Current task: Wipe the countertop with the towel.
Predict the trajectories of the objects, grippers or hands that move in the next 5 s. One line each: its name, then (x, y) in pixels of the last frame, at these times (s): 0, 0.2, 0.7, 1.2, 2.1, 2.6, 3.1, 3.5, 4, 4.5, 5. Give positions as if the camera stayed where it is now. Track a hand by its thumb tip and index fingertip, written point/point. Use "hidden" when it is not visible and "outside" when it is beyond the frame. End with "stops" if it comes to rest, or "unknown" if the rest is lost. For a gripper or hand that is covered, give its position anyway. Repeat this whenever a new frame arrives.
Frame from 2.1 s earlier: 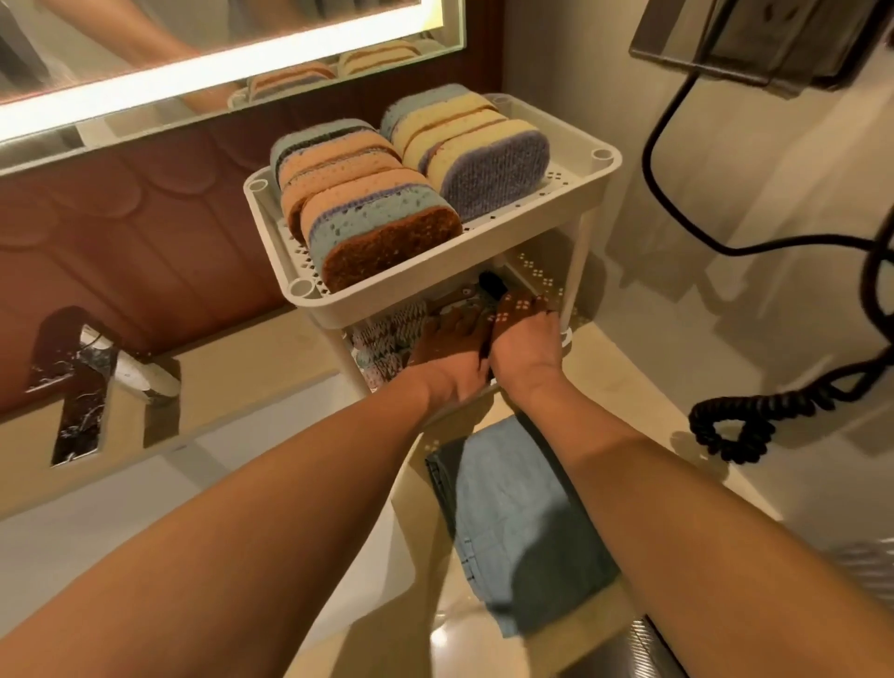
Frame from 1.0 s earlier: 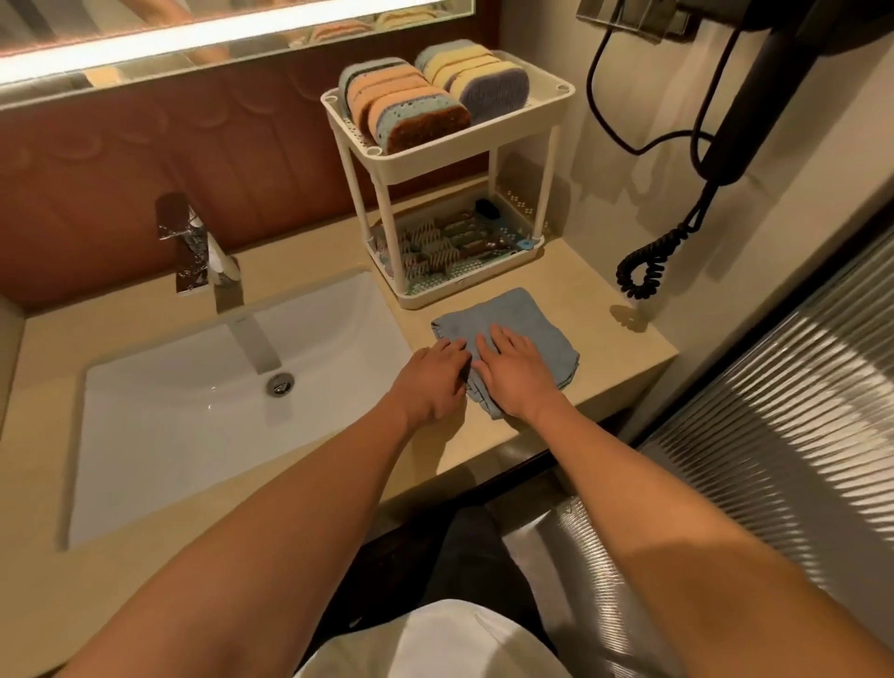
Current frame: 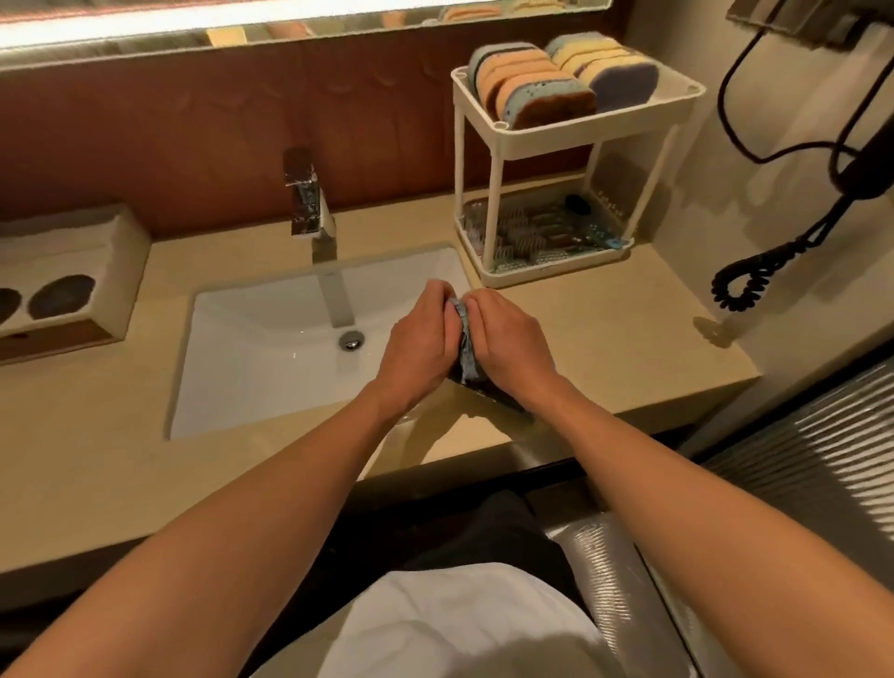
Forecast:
blue-gray towel: (469, 356) (413, 379) (246, 411) (128, 397) (100, 417) (118, 438) (134, 436) (112, 438) (75, 393) (58, 374) outside
left hand: (457, 300)/(455, 304) (406, 314)/(403, 314) (223, 338)/(227, 340) (107, 353)/(95, 320) (124, 381)/(127, 385) (107, 398)/(102, 440) (176, 442)/(184, 421) (159, 465)/(161, 424) (122, 409)/(123, 366) (100, 383)/(104, 344) (28, 406)/(32, 366)
right hand: (469, 307)/(467, 312) (418, 316)/(417, 319) (237, 366)/(257, 354) (132, 368)/(116, 326) (138, 372)/(163, 384) (128, 360)/(141, 370) (212, 485)/(199, 435) (161, 497)/(175, 444) (79, 434)/(117, 377) (67, 412)/(102, 356) outside/(23, 375)

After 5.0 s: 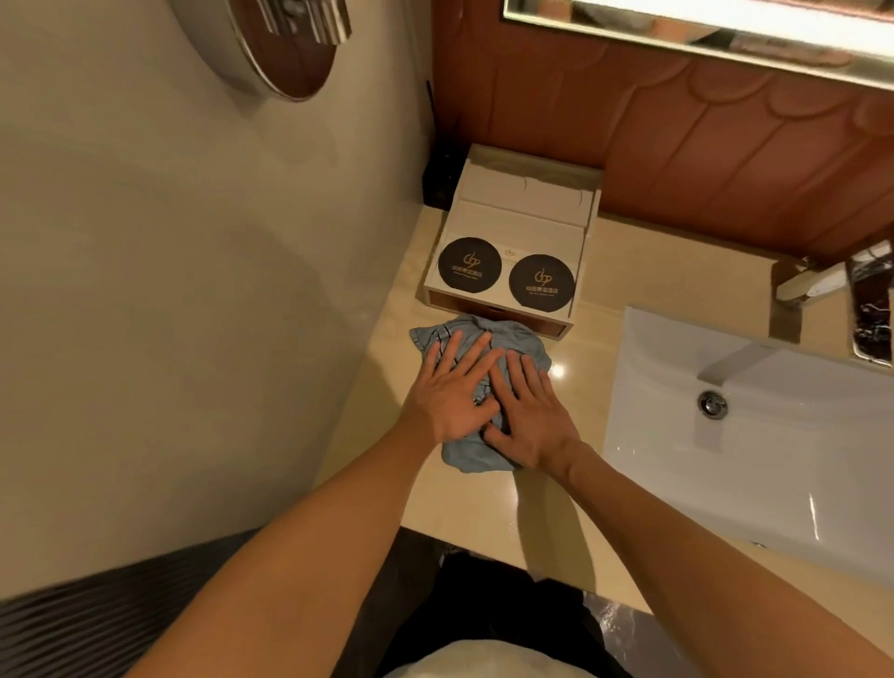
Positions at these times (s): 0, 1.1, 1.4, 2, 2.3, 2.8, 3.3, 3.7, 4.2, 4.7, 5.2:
blue-gray towel: (483, 384) (409, 384) (400, 411) (383, 455) (379, 477) (445, 490) (545, 509) (610, 517) (643, 530) (745, 568) (863, 616)
left hand: (496, 395)/(495, 344) (418, 406)/(398, 352) (407, 446)/(389, 384) (386, 492)/(367, 437) (394, 508)/(372, 458) (471, 518)/(450, 466) (567, 542)/(551, 485) (636, 553)/(618, 496) (665, 567)/(661, 509) (767, 601)/(755, 541) outside/(886, 594)
right hand: (482, 421)/(498, 360) (397, 426)/(406, 366) (385, 459)/(398, 397) (384, 506)/(384, 448) (402, 522)/(389, 467) (473, 542)/(467, 480) (580, 581)/(569, 508) (655, 602)/(643, 530) (684, 612)/(676, 542) (795, 656)/(774, 572) outside/(891, 615)

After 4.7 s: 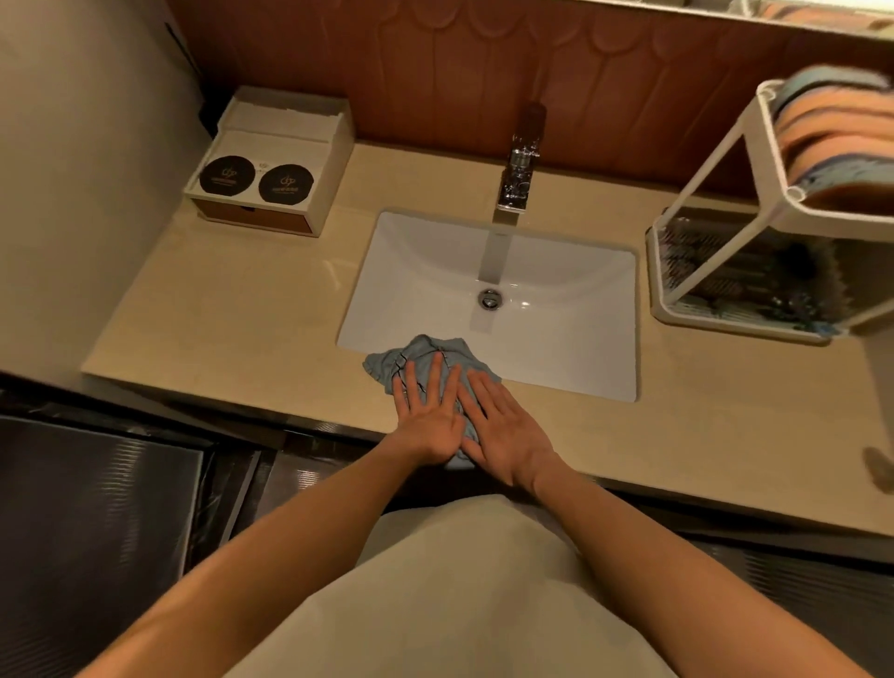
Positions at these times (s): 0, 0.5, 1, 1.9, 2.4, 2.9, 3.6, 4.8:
blue-gray towel: (434, 380) (526, 405) (606, 418) (652, 416) (681, 387) (694, 377) (789, 381) (836, 444)
left hand: (457, 407)/(449, 362) (555, 430)/(541, 385) (638, 448)/(625, 401) (689, 446)/(672, 397) (709, 410)/(703, 368) (721, 405)/(725, 363) (849, 421)/(825, 381) (860, 479)/(863, 488)
right hand: (458, 433)/(461, 383) (559, 455)/(555, 406) (643, 473)/(638, 425) (696, 466)/(695, 419) (707, 435)/(711, 396) (710, 430)/(736, 386) (772, 436)/(846, 388) (811, 500)/(864, 482)

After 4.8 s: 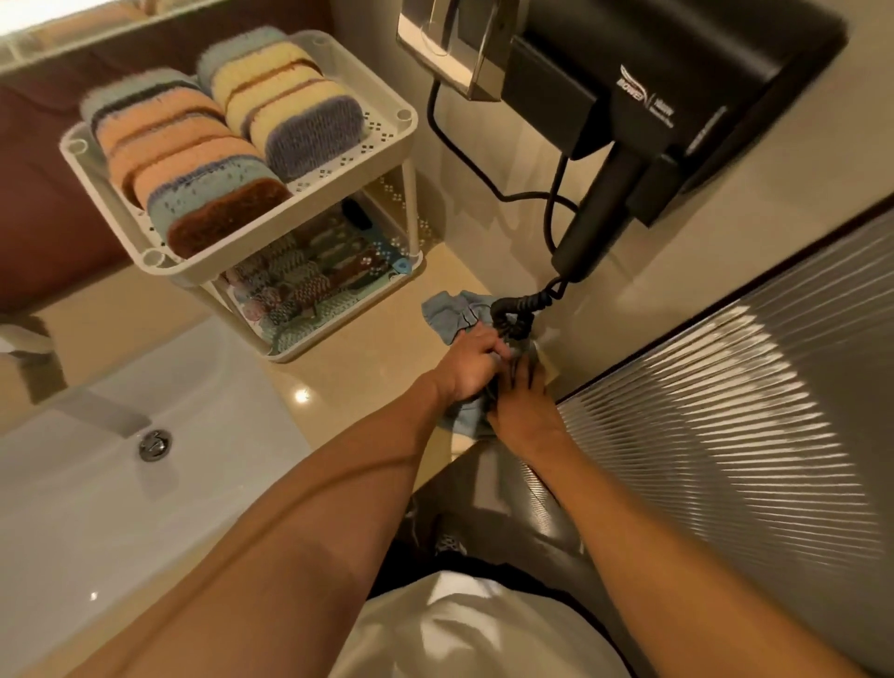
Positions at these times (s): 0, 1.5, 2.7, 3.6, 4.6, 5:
blue-gray towel: (471, 350) (326, 472) outside outside outside outside
left hand: (494, 371)/(503, 372) (335, 485)/(332, 451) outside outside outside outside
right hand: (490, 403)/(510, 356) (365, 495)/(339, 450) outside outside outside outside

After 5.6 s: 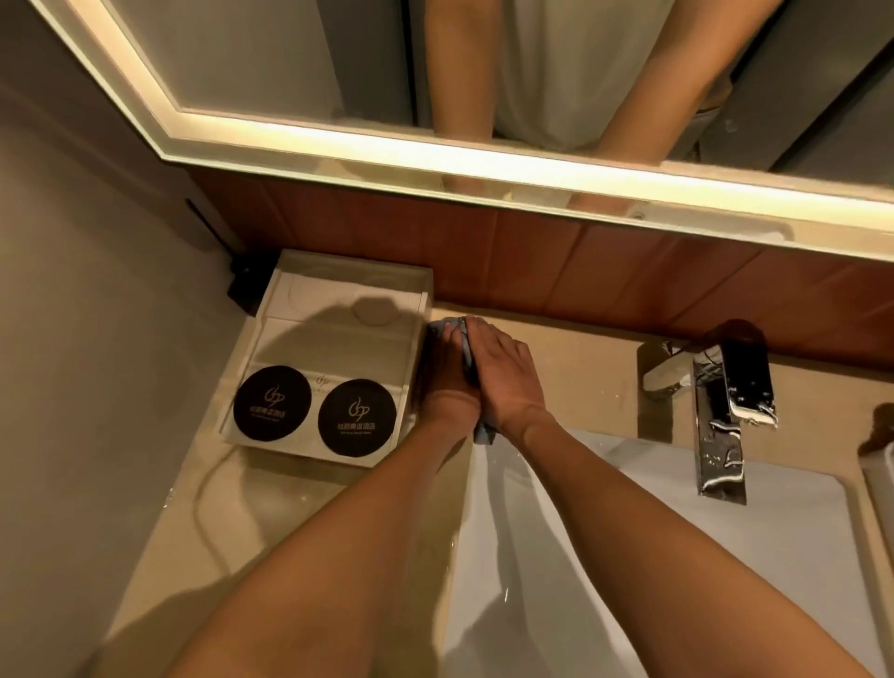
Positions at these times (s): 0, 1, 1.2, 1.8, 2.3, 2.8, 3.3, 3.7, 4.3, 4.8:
blue-gray towel: (465, 363) (583, 367) (598, 379) (638, 407) (744, 395) (756, 377) (838, 404) (847, 428) (852, 514) (832, 551)
left hand: (492, 378)/(458, 332) (591, 363)/(588, 344) (600, 388)/(604, 352) (675, 472)/(652, 428) (769, 410)/(733, 379) (799, 367)/(772, 350) (844, 392)/(839, 377) (850, 420)/(852, 416) (842, 489)/(846, 482) (823, 488)/(802, 489)
right hand: (475, 370)/(473, 312) (599, 367)/(616, 349) (601, 388)/(618, 381) (674, 450)/(689, 419) (748, 400)/(735, 393) (774, 373)/(784, 372) (830, 444)/(832, 411) (810, 453)/(848, 435) (832, 522)/(884, 518) (893, 522)/(882, 496)

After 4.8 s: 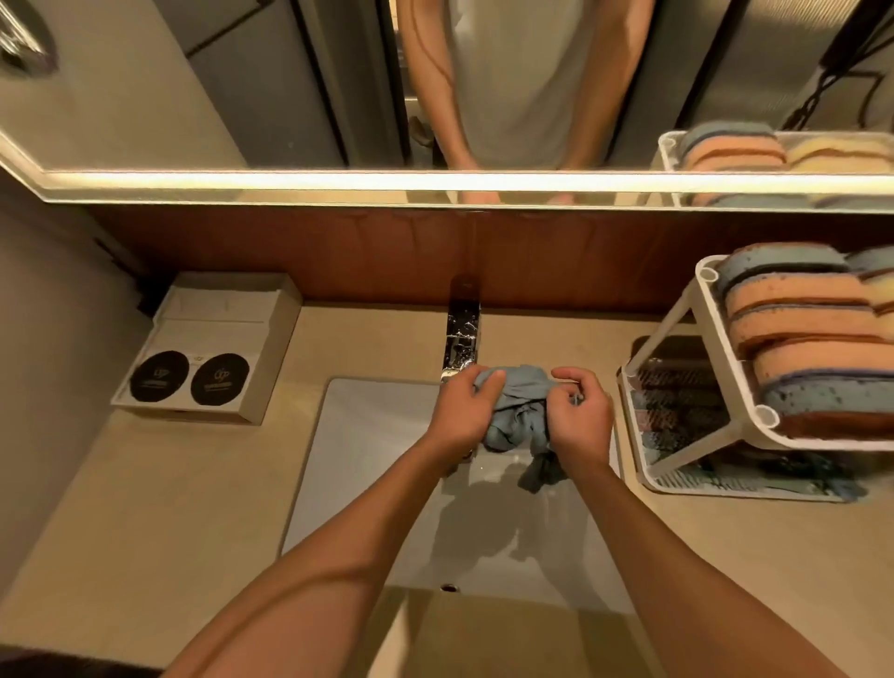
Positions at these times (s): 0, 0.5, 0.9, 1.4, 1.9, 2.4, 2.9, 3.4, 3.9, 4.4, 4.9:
blue-gray towel: (521, 417) (464, 394) (461, 360) (458, 364) (448, 424) (459, 349) (468, 318) (466, 361) (459, 413) (473, 459) (394, 441)
left hand: (499, 369)/(501, 377) (428, 341)/(432, 356) (429, 304)/(426, 317) (428, 318)/(428, 335) (420, 372)/(415, 393) (428, 289)/(430, 311) (429, 271)/(432, 284) (428, 313)/(431, 331) (434, 363)/(429, 379) (429, 374)/(435, 377) (381, 380)/(393, 376)
right hand: (561, 391)/(553, 374) (477, 368)/(488, 374) (481, 325)/(489, 334) (478, 330)/(481, 330) (466, 392)/(474, 393) (483, 309)/(491, 314) (483, 278)/(492, 288) (479, 322)/(487, 332) (480, 379)/(487, 375) (475, 395)/(471, 410) (419, 397)/(433, 406)

